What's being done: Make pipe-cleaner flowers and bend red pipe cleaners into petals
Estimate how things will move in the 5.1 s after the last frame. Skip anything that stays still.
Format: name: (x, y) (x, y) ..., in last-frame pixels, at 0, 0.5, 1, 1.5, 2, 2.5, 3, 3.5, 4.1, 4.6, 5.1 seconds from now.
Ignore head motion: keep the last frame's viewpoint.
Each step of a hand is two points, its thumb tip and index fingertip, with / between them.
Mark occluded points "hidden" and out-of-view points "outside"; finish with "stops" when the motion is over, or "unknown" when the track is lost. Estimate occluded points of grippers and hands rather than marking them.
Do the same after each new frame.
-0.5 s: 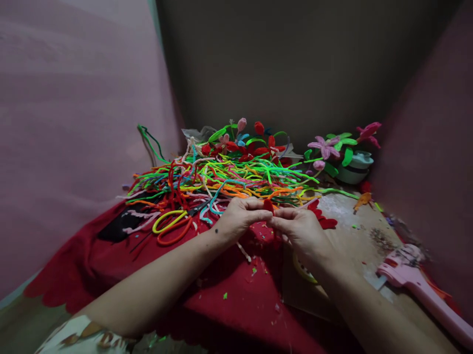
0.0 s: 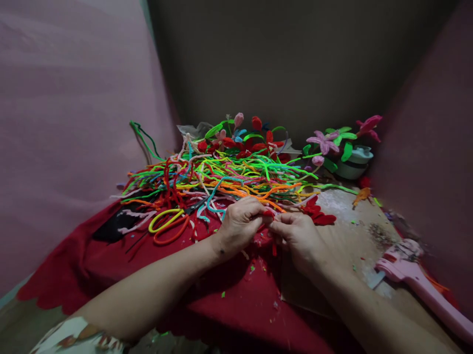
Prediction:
red pipe-cleaner petal: (269, 214) (270, 222) (277, 209) (280, 212) (281, 213) (283, 214) (284, 215) (282, 215) (288, 212) (285, 215) (296, 212)
left hand: (269, 217)/(273, 220) (272, 214)/(272, 220) (273, 215)/(268, 221) (272, 210)/(267, 214) (276, 224)/(272, 226) (275, 220)/(273, 218) (277, 218)/(273, 223) (271, 228)/(269, 234) (271, 208)/(277, 241) (269, 226)/(264, 234) (267, 227)/(268, 229)
right hand: (268, 225)/(275, 233) (266, 228)/(272, 237) (275, 215)/(276, 219) (273, 218)/(279, 224) (273, 217)/(271, 216) (273, 218)/(274, 222) (274, 217)/(272, 217) (272, 220)/(279, 227) (279, 217)/(280, 221) (275, 216)/(273, 218) (282, 211)/(284, 214)

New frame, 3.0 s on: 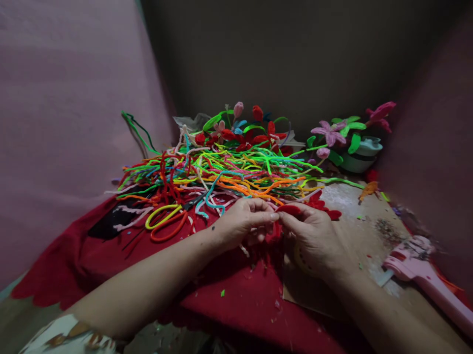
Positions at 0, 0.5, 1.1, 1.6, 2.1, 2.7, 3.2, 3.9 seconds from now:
red pipe-cleaner petal: (287, 210) (285, 211) (291, 208) (288, 210) (300, 208) (336, 195) (323, 200) hidden
left hand: (279, 214)/(275, 219) (273, 224)/(270, 230) (273, 203)/(280, 239) (271, 222)/(266, 230) (269, 223)/(269, 225) (316, 200)/(307, 200) (319, 211)/(314, 202) (267, 219)/(259, 223)
right hand: (276, 213)/(274, 213) (274, 216)/(282, 223) (282, 214)/(283, 218) (278, 212)/(275, 214) (285, 206)/(287, 210) (440, 162)/(415, 161) (394, 170)/(373, 173) (310, 204)/(311, 225)

